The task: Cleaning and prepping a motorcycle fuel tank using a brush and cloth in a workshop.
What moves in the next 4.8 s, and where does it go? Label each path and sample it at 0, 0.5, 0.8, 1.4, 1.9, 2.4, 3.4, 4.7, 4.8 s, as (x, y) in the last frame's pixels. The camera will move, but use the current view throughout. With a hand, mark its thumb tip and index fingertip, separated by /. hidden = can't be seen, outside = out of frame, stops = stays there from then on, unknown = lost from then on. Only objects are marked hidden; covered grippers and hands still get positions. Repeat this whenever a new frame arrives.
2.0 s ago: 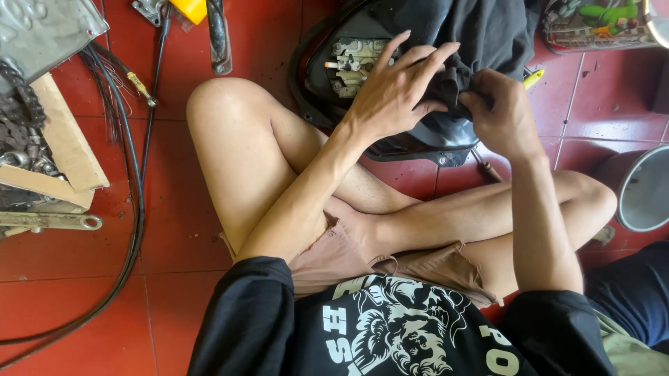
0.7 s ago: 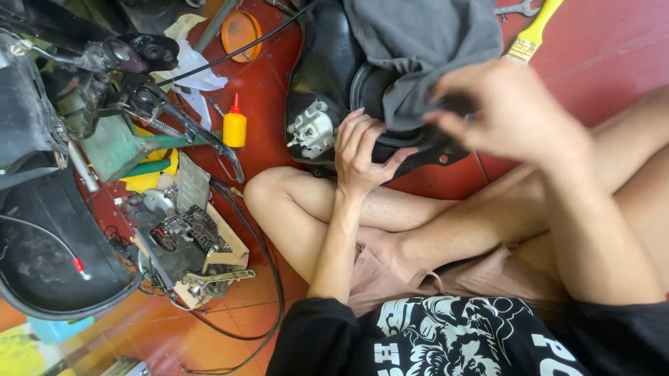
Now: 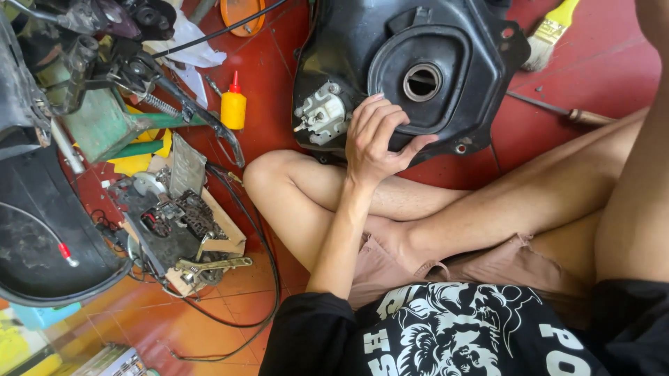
dark grey cloth: (464, 26) (483, 28) (574, 12) (498, 30) (470, 53) (511, 27) (469, 47) (478, 36) (506, 17)
left hand: (435, 129)/(406, 122) (427, 129)/(401, 119) (430, 130)/(401, 122) (428, 130)/(402, 121) (429, 134)/(392, 110) (430, 131)/(381, 103) (427, 133)/(386, 106) stops
right hand: (507, 46)/(518, 38) (464, 76)/(462, 71) outside/(593, 23) (452, 84)/(464, 82) (450, 115)/(442, 117) (558, 47)/(536, 51) (451, 123)/(434, 119) (485, 55)/(471, 43) outside/(540, 1)

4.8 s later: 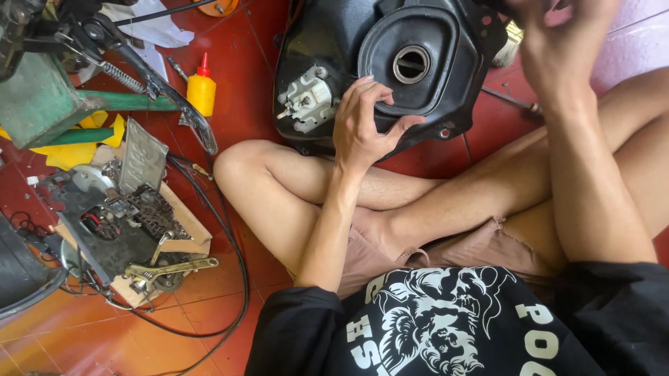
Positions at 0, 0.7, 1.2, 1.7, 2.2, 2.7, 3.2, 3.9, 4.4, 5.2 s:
dark grey cloth: (502, 6) (484, 12) (457, 4) (430, 14) (428, 21) (405, 19) (405, 35) (404, 40) (405, 51) (432, 34)
left hand: (424, 113)/(387, 89) (425, 118)/(372, 85) (431, 115)/(349, 62) (418, 104)/(347, 67) (398, 89)/(349, 67) (426, 103)/(349, 66) (418, 96)/(347, 67) (417, 88)/(359, 60) (441, 106)/(356, 66) (445, 110)/(361, 61)
right hand: outside (450, 71)/(449, 66) (391, 57)/(389, 56) (382, 80)/(380, 75) (379, 70)/(382, 70) (390, 60)/(391, 51) (394, 60)/outside (397, 60)/(415, 8) (426, 38)/(437, 33) (431, 93)/(402, 61)

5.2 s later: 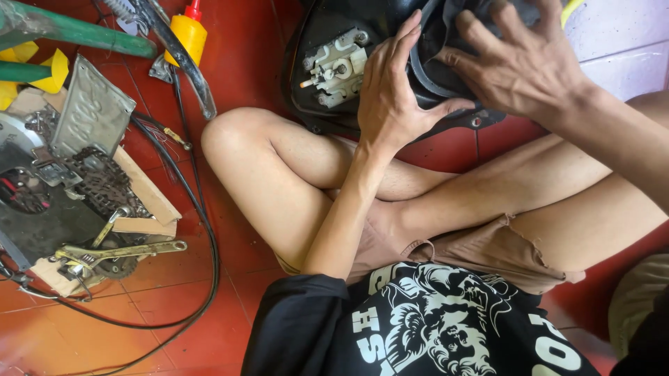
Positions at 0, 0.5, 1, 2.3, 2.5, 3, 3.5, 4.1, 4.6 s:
dark grey cloth: (476, 21) (465, 24) hidden (517, 3) outside outside outside outside outside
left hand: (479, 101)/(414, 31) (479, 100)/(414, 32) (479, 99)/(414, 31) (476, 99)/(411, 32) (472, 99)/(409, 35) (479, 100)/(422, 34) (481, 104)/(429, 37) stops
right hand: (459, 83)/(437, 44) (450, 62)/(435, 44) unknown

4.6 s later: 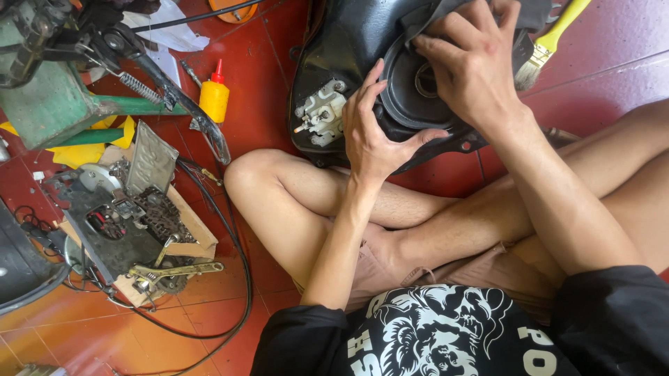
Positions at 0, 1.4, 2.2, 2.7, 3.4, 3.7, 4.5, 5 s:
dark grey cloth: (470, 10) hidden (501, 32) (510, 30) (579, 44) (489, 56) (488, 52) (484, 58)
right hand: (424, 47)/(410, 36) (467, 12)/(470, 11) (472, 72)/(492, 30) (477, 67)/(472, 55) (611, 47)/(635, 17) (482, 110)/(475, 105) (475, 116)/(456, 103) (462, 130)/(447, 117)

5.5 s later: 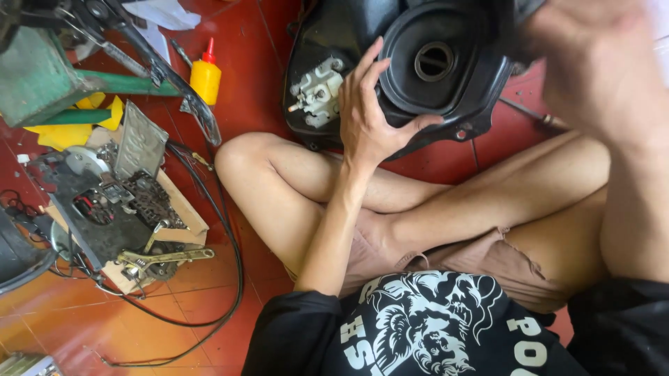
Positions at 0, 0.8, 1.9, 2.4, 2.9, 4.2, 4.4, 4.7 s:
dark grey cloth: (517, 23) (500, 31) (268, 63) stops
yellow-handled paintbrush: (556, 20) (556, 20) outside (648, 0) outside outside outside (527, 8)
left hand: (447, 113)/(383, 57) (450, 112)/(386, 57) (446, 114)/(383, 58) (473, 98)/(405, 41) (493, 95)/(416, 32) (497, 99)/(422, 26) (498, 98)/(420, 25) (505, 94)/(420, 28)
right hand: (545, 55)/(519, 40) (494, 95)/(471, 78) outside (630, 9)/outside outside outside outside outside

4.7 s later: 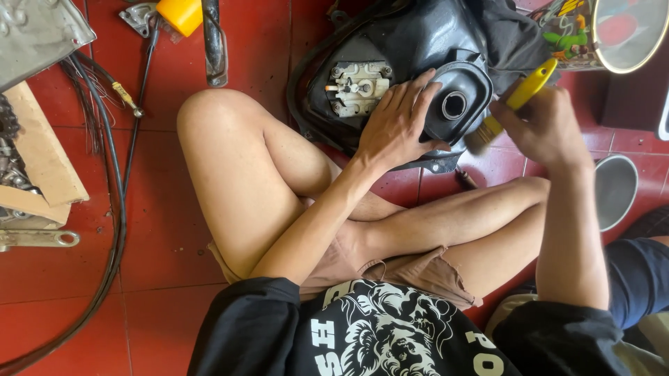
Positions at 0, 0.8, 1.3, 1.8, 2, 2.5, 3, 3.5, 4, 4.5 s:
yellow-handled paintbrush: (509, 107) (531, 96) (491, 110) (510, 96) (496, 110) (479, 111) (555, 71) (494, 96) (519, 71) (478, 114)
left hand: (457, 150)/(435, 78) (451, 156)/(436, 78) stops
right hand: (502, 99)/(503, 96) (513, 101)/(515, 93) (477, 119)/(479, 121) (494, 107)/(498, 96) (480, 120)/(483, 111) (471, 119)/(474, 109) (535, 78)/(543, 65) (486, 97)/(493, 92) (505, 81)/(509, 73) (464, 107)/(469, 106)

